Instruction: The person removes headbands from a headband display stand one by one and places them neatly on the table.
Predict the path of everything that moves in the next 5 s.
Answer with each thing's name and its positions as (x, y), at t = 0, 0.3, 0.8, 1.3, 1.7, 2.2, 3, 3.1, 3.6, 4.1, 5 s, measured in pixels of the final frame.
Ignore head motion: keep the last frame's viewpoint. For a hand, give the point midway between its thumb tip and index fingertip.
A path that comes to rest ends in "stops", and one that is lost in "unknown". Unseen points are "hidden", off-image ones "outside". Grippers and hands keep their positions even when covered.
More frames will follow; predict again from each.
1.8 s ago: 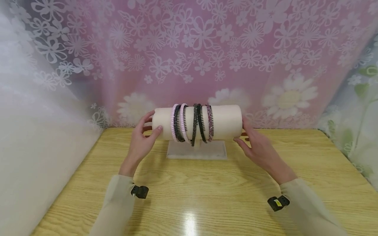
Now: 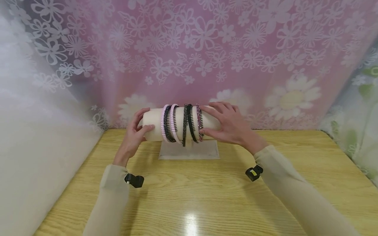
pink speckled toothed headband: (200, 122) (200, 122) (200, 122) (200, 122) (201, 121) (203, 121) (205, 120) (205, 120) (208, 120) (213, 119) (222, 119)
right hand: (204, 119) (202, 118) (200, 119) (200, 120) (201, 121) (203, 121) (205, 115) (204, 116) (208, 116) (213, 115) (221, 115)

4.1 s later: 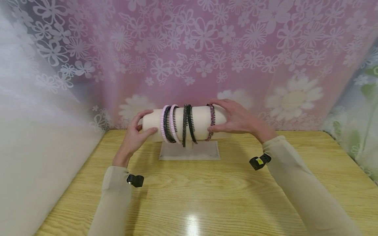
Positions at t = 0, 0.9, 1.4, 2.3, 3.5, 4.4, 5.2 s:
pink speckled toothed headband: (213, 120) (222, 120) (225, 119) (230, 118) (240, 118) (253, 122) (277, 125)
right hand: (213, 115) (221, 115) (224, 114) (229, 114) (240, 114) (254, 118) (279, 123)

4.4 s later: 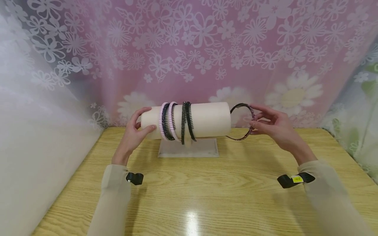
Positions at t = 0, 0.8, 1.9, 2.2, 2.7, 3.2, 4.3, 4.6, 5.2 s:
pink speckled toothed headband: (253, 119) (276, 123) (296, 131) (300, 135) (303, 138) (301, 138) (296, 140) stops
right hand: (254, 115) (278, 121) (304, 131) (306, 136) (307, 142) (306, 144) stops

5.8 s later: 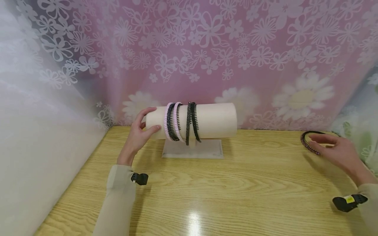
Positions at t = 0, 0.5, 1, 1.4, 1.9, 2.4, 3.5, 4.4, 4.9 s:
pink speckled toothed headband: (308, 147) (316, 152) stops
right hand: (311, 140) (296, 138) (286, 135) (278, 133) (273, 131) (261, 127) (240, 119) (221, 116) (209, 114)

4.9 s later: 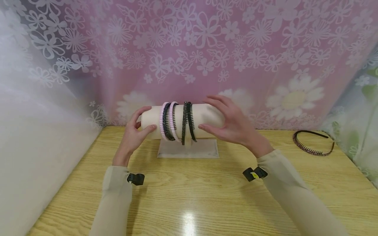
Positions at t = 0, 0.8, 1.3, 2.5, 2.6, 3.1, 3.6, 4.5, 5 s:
black toothed headband: (191, 121) (191, 121) (189, 121) (194, 121) (194, 121) (193, 121) (194, 120) (203, 123) (207, 125)
right hand: (206, 115) (194, 114) (191, 114) (194, 115) (194, 115) (194, 115) (194, 115) (203, 117) (207, 119)

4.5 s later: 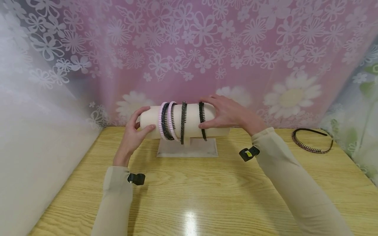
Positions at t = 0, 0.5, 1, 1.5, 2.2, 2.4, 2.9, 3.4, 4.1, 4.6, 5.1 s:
black toothed headband: (202, 119) (206, 121) (210, 120) (213, 120) (218, 120) (219, 120) (222, 120) (224, 120) (226, 119) (228, 119) (231, 119)
right hand: (202, 114) (206, 115) (210, 114) (213, 114) (219, 114) (220, 114) (222, 114) (223, 114) (226, 114) (228, 114) (231, 117)

